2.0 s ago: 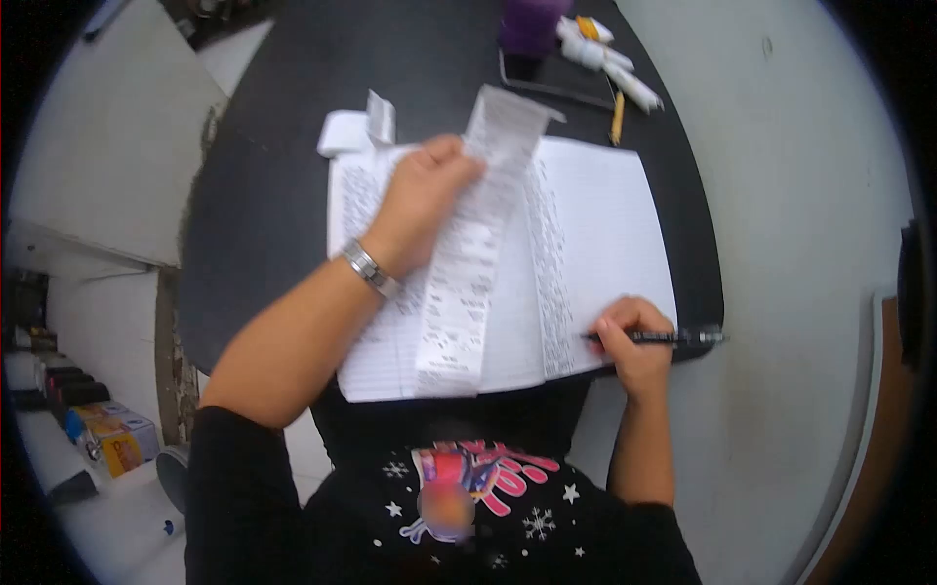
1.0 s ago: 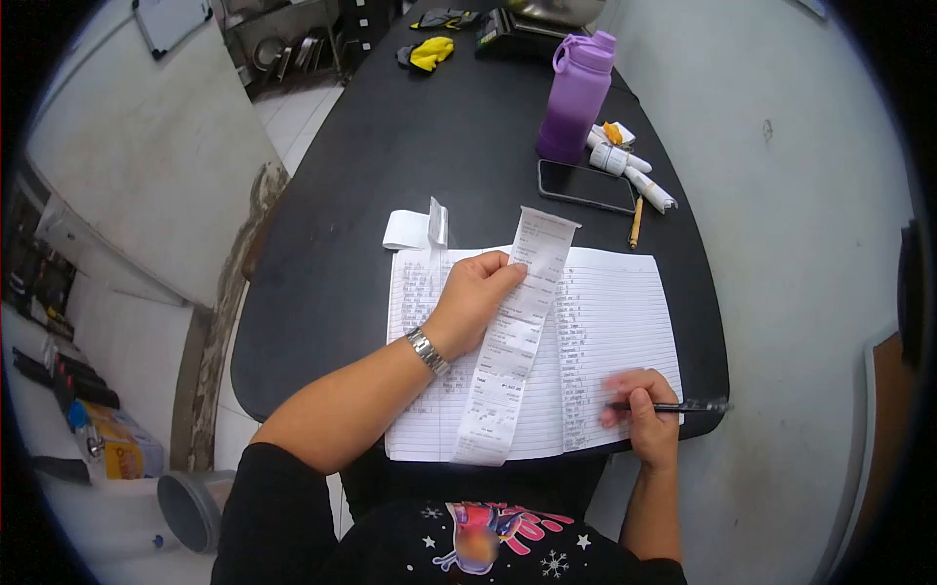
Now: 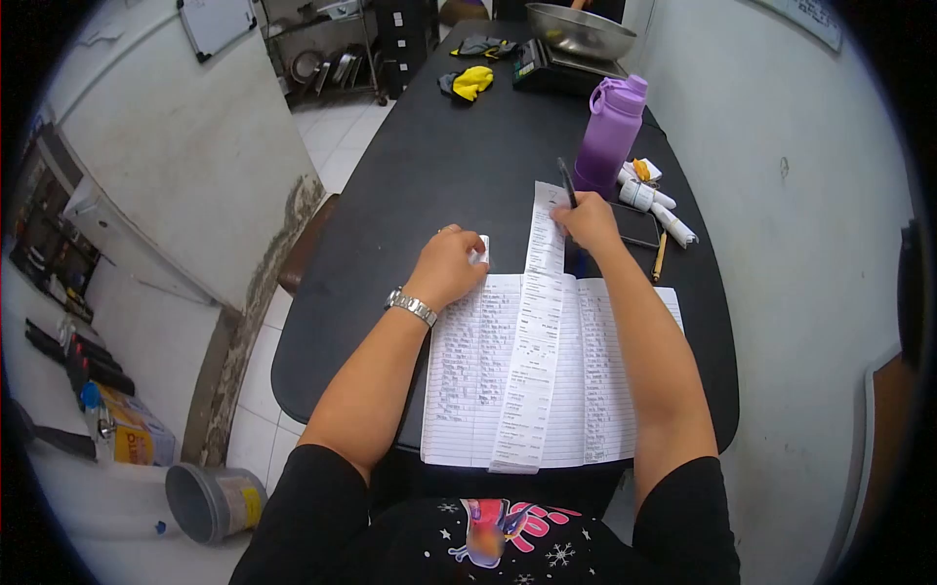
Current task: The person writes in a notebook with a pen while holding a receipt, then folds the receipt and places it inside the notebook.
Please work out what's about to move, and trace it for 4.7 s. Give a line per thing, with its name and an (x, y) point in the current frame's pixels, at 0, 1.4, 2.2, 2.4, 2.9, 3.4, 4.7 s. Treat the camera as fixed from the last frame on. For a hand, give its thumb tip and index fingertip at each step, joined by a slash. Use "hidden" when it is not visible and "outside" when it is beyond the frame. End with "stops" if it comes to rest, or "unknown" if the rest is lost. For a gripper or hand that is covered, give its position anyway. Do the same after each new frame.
long paper receipt: (537, 325) (531, 345) stops
shorter paper receipt: (480, 249) (540, 296) (549, 300) (562, 287) (581, 309) (557, 285) (555, 274)
black pen: (568, 184) (602, 265) (612, 293) (631, 290) (670, 278) (649, 277) (612, 302)
left hand: (482, 271)/(480, 244) (524, 263)/(528, 259) (533, 273)/(514, 234) (530, 279)/(524, 241) (530, 263)/(540, 284) (550, 286)/(550, 286) (553, 285)/(555, 280)
right hand: (553, 214)/(558, 211) (562, 267)/(571, 270) (567, 310)/(562, 300) (596, 294)/(597, 292) (614, 280)/(611, 250) (607, 249)/(603, 247) (576, 279)/(576, 243)

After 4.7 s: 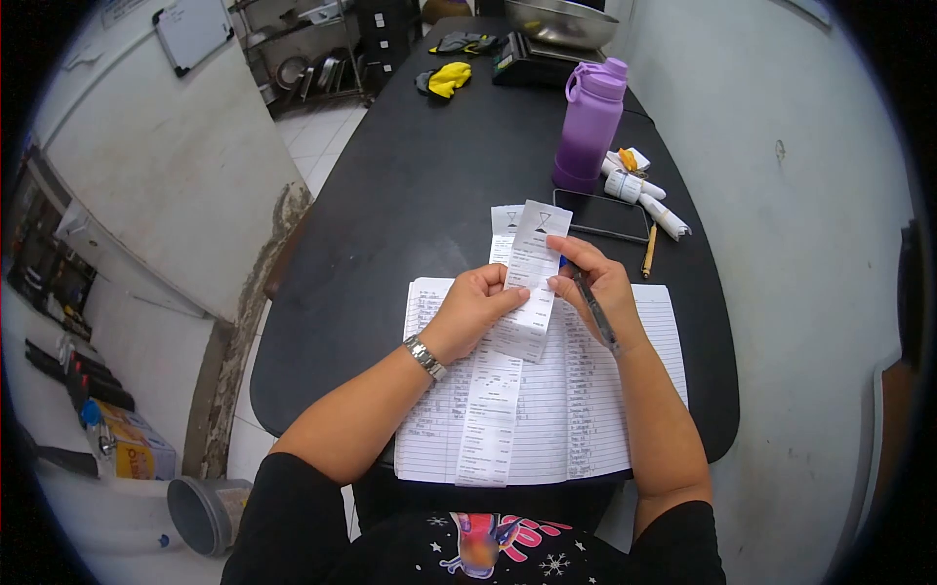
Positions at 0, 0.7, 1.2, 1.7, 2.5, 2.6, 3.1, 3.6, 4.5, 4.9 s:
shorter paper receipt: (531, 278) (535, 288) (538, 281) (541, 281) (546, 279) (547, 280) (550, 277) (555, 271) (565, 265) (571, 263)
black pen: (593, 307) (621, 297) (623, 295) (626, 293) (630, 292) (630, 292) (634, 291) (637, 288) (647, 284) (654, 280)
left hand: (527, 291)/(530, 285) (528, 298)/(532, 287) (530, 298)/(532, 292) (521, 290)/(525, 294) (528, 306)/(530, 298) (530, 309)/(531, 299) (531, 313)/(532, 299) (531, 314)/(533, 299) stops
right hand: (552, 283)/(551, 244) (571, 269)/(547, 265) (568, 267)/(547, 257) (575, 264)/(553, 254) (579, 260)/(557, 248) (580, 259)/(558, 249) (583, 257)/(562, 245) (586, 254)/(565, 240) (598, 248)/(577, 233) (607, 243)/(587, 228)

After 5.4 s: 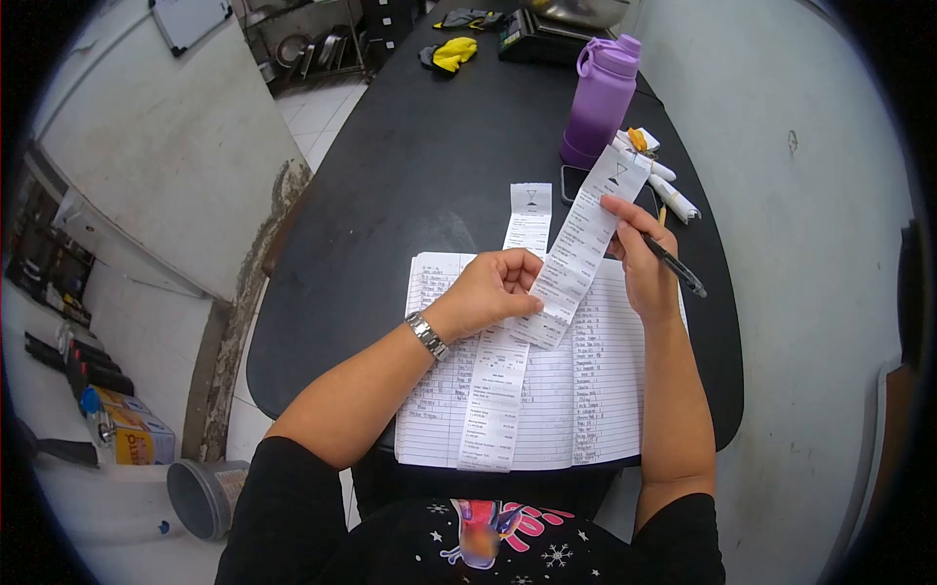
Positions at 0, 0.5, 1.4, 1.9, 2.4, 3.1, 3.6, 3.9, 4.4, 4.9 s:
shorter paper receipt: (581, 246) (583, 246) (592, 249) (591, 247) (592, 247) (599, 244) (602, 242) (603, 243) (600, 245) (596, 247)
black pen: (669, 262) (673, 263) (680, 256) (680, 257) (679, 263) (683, 267) (689, 267) stops
right hand: (622, 221)/(603, 204) (625, 219)/(607, 201) (637, 217)/(620, 197) (635, 215)/(619, 197) (636, 218)/(618, 199) (643, 216)/(627, 196) (649, 212)/(637, 183) stops

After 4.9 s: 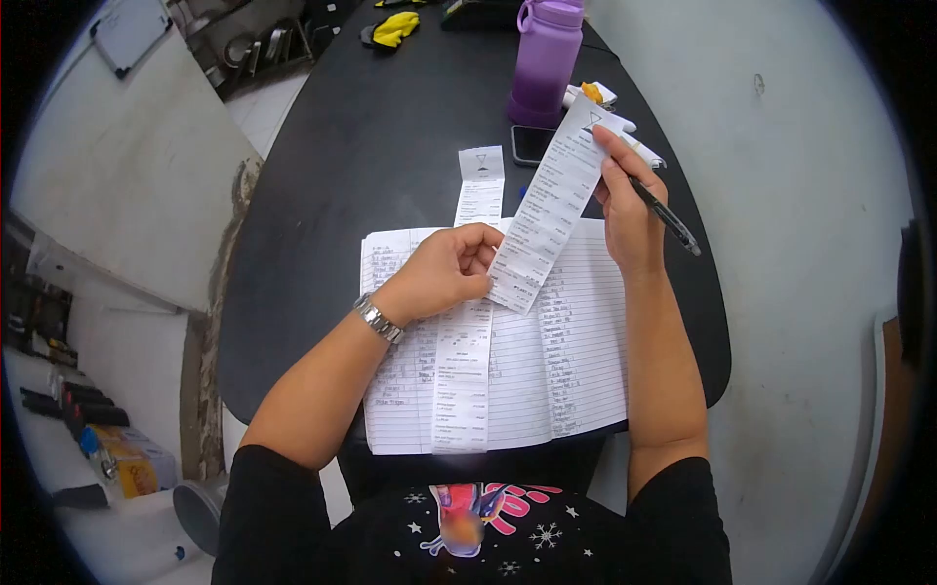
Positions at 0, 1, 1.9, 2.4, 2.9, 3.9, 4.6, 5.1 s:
shorter paper receipt: (550, 205) (554, 206) (552, 207) (553, 206) (557, 205) (500, 258) (490, 248) (484, 257)
black pen: (660, 212) (663, 213) (664, 211) (665, 211) (663, 210) (572, 246) (578, 244) (635, 209)
left hand: (489, 286)/(508, 255) (490, 283)/(508, 255) (488, 287)/(510, 258) (488, 284)/(508, 258) (493, 276)/(508, 255) (492, 244)/(478, 200) (491, 257)/(499, 228) (488, 250)/(463, 186)
right hand: (609, 160)/(592, 133) (609, 160)/(593, 136) (609, 160)/(595, 136) (612, 160)/(596, 134) (609, 160)/(592, 137) (533, 209)/(508, 183) (536, 201)/(518, 169) (590, 154)/(571, 145)

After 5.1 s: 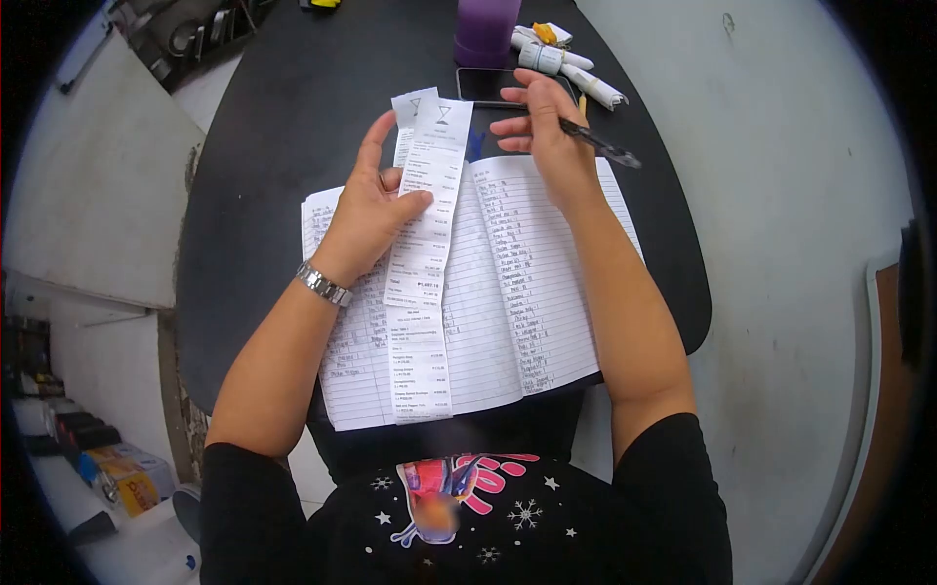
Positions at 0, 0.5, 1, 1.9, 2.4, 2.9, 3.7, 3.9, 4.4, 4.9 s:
shorter paper receipt: (429, 205) (420, 201) (412, 192) (414, 201) stops
black pen: (594, 140) (647, 122) (555, 362) (630, 366) (636, 372) (638, 375) (622, 380) (615, 383) (616, 385) (629, 382)
left hand: (431, 195)/(401, 132) (421, 195)/(430, 179) (413, 188)/(422, 182) (418, 194)/(425, 186) stops
right hand: (538, 82)/(518, 78) (624, 66)/(570, 73) (504, 323)/(502, 291) (614, 327)/(625, 304) (622, 329)/(631, 311) (625, 332)/(633, 310) (547, 364)/(566, 381) (542, 365)/(562, 380) (546, 364)/(565, 381) (563, 360)/(579, 377)

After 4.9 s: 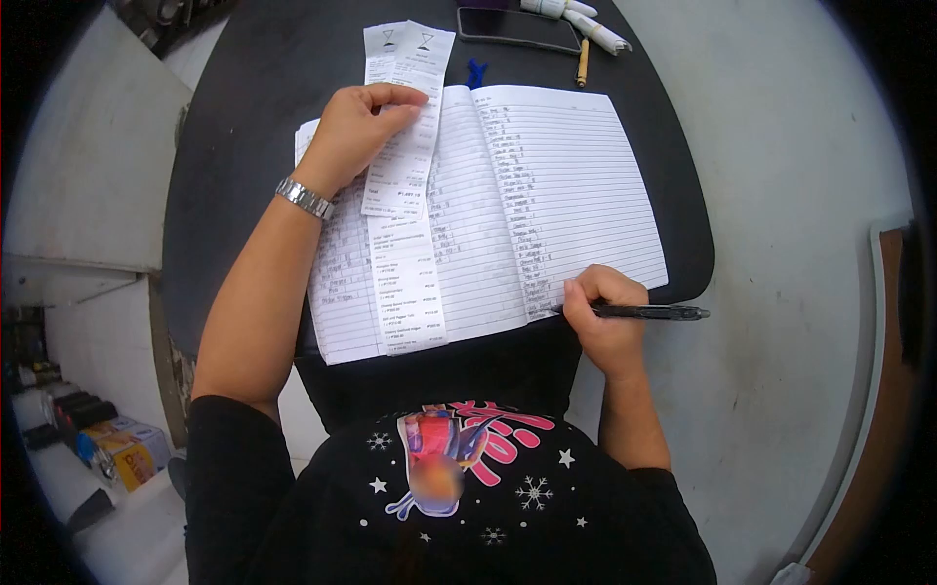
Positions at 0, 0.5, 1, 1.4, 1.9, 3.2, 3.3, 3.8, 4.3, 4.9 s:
black pen: (635, 312) (641, 310) (691, 428) (749, 580) (612, 113) (594, 86) stops
right hand: (566, 286)/(583, 305) (574, 284)/(592, 304) (573, 420)/(565, 408) outside (545, 86)/(553, 108) (538, 86)/(558, 103) stops

